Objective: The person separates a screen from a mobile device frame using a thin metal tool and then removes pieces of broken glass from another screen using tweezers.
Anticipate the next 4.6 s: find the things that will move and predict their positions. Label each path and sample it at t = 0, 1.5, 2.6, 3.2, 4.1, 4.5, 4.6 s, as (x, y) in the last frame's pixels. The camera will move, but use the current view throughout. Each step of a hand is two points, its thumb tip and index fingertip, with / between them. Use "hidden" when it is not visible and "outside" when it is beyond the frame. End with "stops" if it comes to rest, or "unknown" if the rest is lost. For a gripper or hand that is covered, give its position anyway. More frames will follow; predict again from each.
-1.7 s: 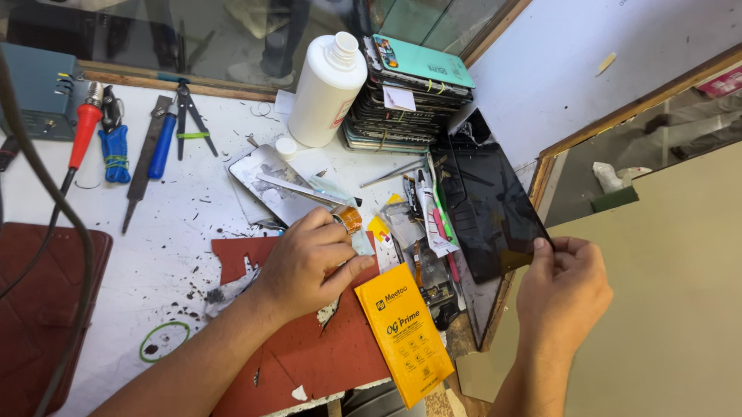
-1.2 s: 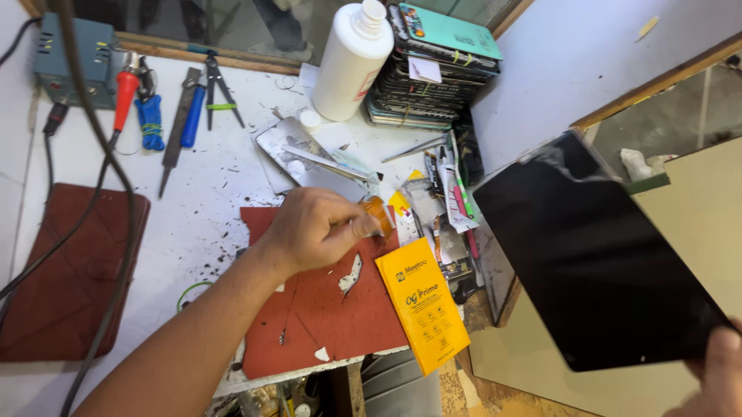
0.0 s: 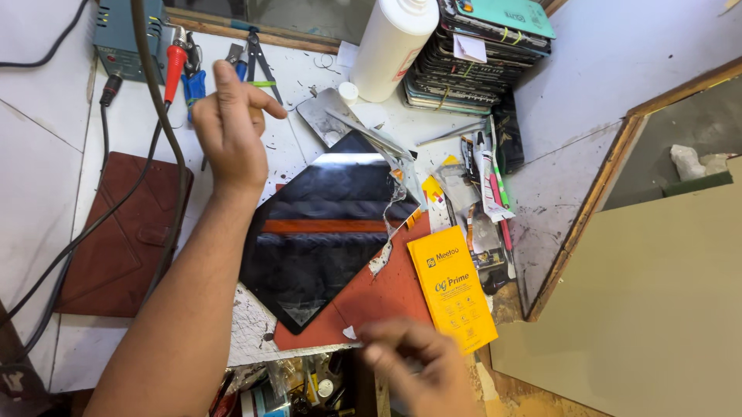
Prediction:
black tablet screen with cracked corner: (328, 232) (307, 228) (276, 191) (275, 198) (292, 200) (272, 212) (267, 211)
long curved-tip metal tweezers: (450, 134) (403, 97) (426, 94) (414, 86) (377, 109) (413, 92) (405, 95)
left hand: (215, 70)/(279, 117) (329, 163)/(300, 108) (233, 86)/(241, 92) (258, 114)/(251, 102) (303, 130)/(272, 83) (345, 211)/(310, 100) (336, 209)/(305, 96)
right hand: (369, 350)/(365, 334) (418, 88)/(425, 80) (424, 82)/(423, 80) (408, 83)/(406, 85) (355, 116)/(353, 132) (423, 74)/(380, 104) (420, 72)/(376, 104)

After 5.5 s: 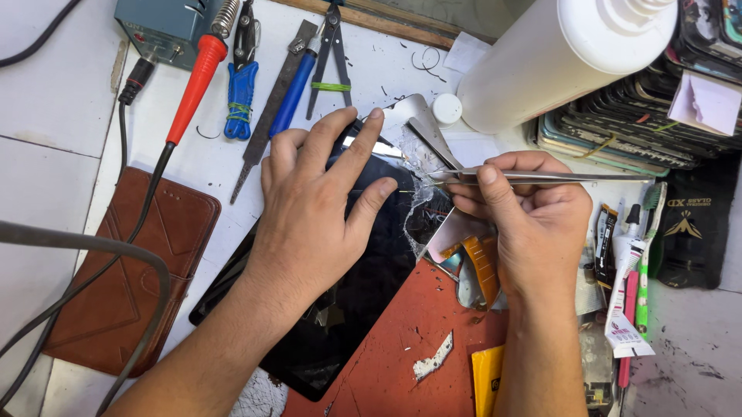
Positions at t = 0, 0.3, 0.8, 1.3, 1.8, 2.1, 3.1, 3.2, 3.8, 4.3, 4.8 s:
black tablet screen with cracked corner: (323, 261) (326, 266) (334, 294) (331, 276) (320, 277) stops
long curved-tip metal tweezers: (540, 177) (537, 176) (543, 191) (538, 178) (527, 178) (527, 181) stops
left hand: (393, 188)/(377, 124) (390, 185)/(368, 139) (389, 156)/(380, 154) (402, 191)/(401, 168) (392, 177)/(399, 164) stops
right hand: (487, 168)/(491, 164) (490, 164)/(493, 163) (475, 185)/(490, 178) (475, 179)/(485, 174) (464, 180)/(475, 172) (465, 180)/(478, 175) stops

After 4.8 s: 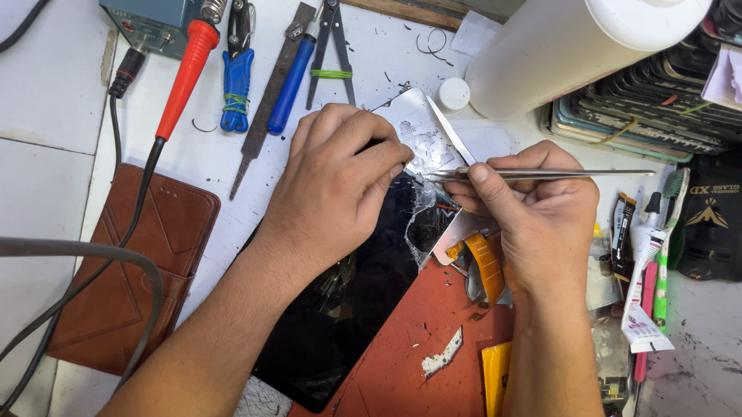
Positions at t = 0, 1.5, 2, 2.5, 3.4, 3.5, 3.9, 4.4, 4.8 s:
right hand: (479, 166)/(492, 171) (481, 166)/(494, 170) (482, 167)/(494, 171) (481, 168)/(495, 173) (483, 171)/(493, 172) (480, 171)/(493, 172) (477, 171)/(495, 175) (480, 170)/(497, 177) (484, 163)/(506, 179)

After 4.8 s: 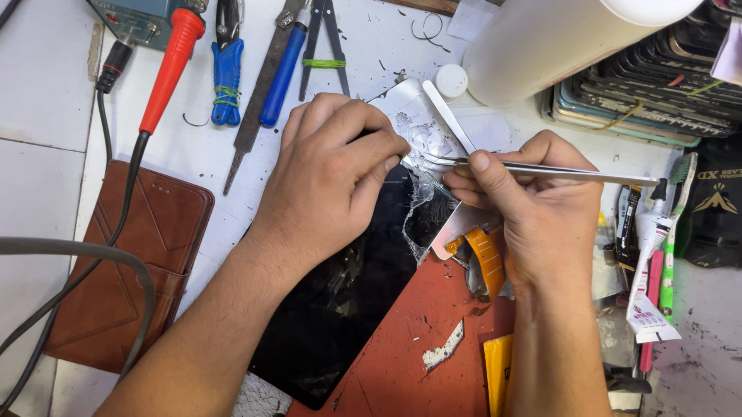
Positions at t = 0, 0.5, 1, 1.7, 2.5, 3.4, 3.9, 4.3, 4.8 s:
long curved-tip metal tweezers: (541, 171) (539, 176) (596, 160) (560, 170) (545, 170) (546, 171) (552, 174) (558, 174) (549, 174)
left hand: (392, 157)/(399, 153) (412, 167)/(406, 137) (406, 144)/(384, 153) (402, 162)/(405, 154) (402, 158)/(403, 153) (403, 160)/(404, 155) (420, 182)/(414, 175) (412, 157)/(400, 159) (403, 150)/(407, 127)
right hand: (479, 152)/(502, 168) (476, 161)/(498, 159) (542, 136)/(552, 133) (491, 166)/(507, 162) (479, 172)/(499, 170) (485, 166)/(502, 165) (485, 167)/(505, 165) (493, 165)/(512, 164) (482, 171)/(502, 169)

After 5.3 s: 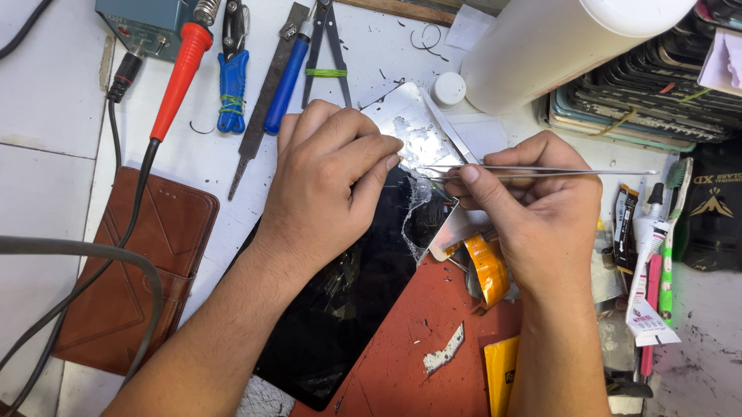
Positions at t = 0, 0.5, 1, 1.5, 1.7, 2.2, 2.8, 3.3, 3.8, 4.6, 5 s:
long curved-tip metal tweezers: (538, 171) (537, 172) (541, 173) (547, 173) (544, 175) (543, 175) (542, 171) (538, 172) (539, 173) (549, 161) (549, 161)
left hand: (393, 158)/(396, 150) (324, 135)/(354, 97) (320, 137)/(354, 80) (379, 148)/(388, 116) (377, 147)/(386, 115) (366, 139)/(374, 106) stops
right hand: (472, 167)/(490, 168) (476, 168)/(491, 167) (478, 169)/(493, 168) (478, 171)/(497, 169) (471, 176)/(494, 171) (471, 179)/(493, 171) (475, 172)/(493, 168) (475, 173)/(491, 170) (474, 173)/(489, 170) (480, 174)/(510, 150) (482, 175)/(511, 152)

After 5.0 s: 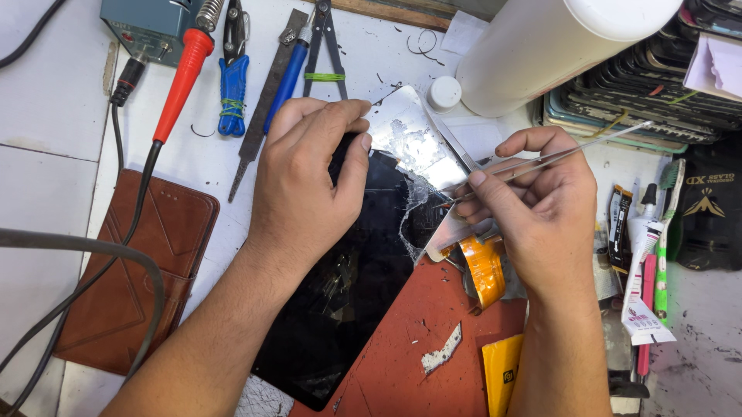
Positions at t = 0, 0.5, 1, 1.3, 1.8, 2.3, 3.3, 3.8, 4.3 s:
black tablet screen with cracked corner: (327, 268) (327, 267) (326, 268) (327, 267) (326, 267) (327, 267) (354, 238) (349, 191) hidden
long curved-tip metal tweezers: (544, 159) (543, 161) (542, 160) (535, 163) (524, 166) (522, 167) (514, 169) (493, 178) (505, 175)
left hand: (361, 142)/(365, 111) (360, 139)/(365, 111) (360, 138)/(365, 110) (360, 138)/(365, 111) (361, 139)/(365, 111) (360, 138)/(365, 110) (369, 143)/(369, 119) (336, 134)/(336, 114) unknown
right hand: (478, 174)/(506, 150) (475, 180)/(501, 154) (473, 180)/(497, 160) (469, 184)/(490, 171) (462, 188)/(481, 176) (456, 189)/(475, 177) (467, 192)/(481, 184) (460, 190)/(467, 196) (467, 188)/(473, 193)

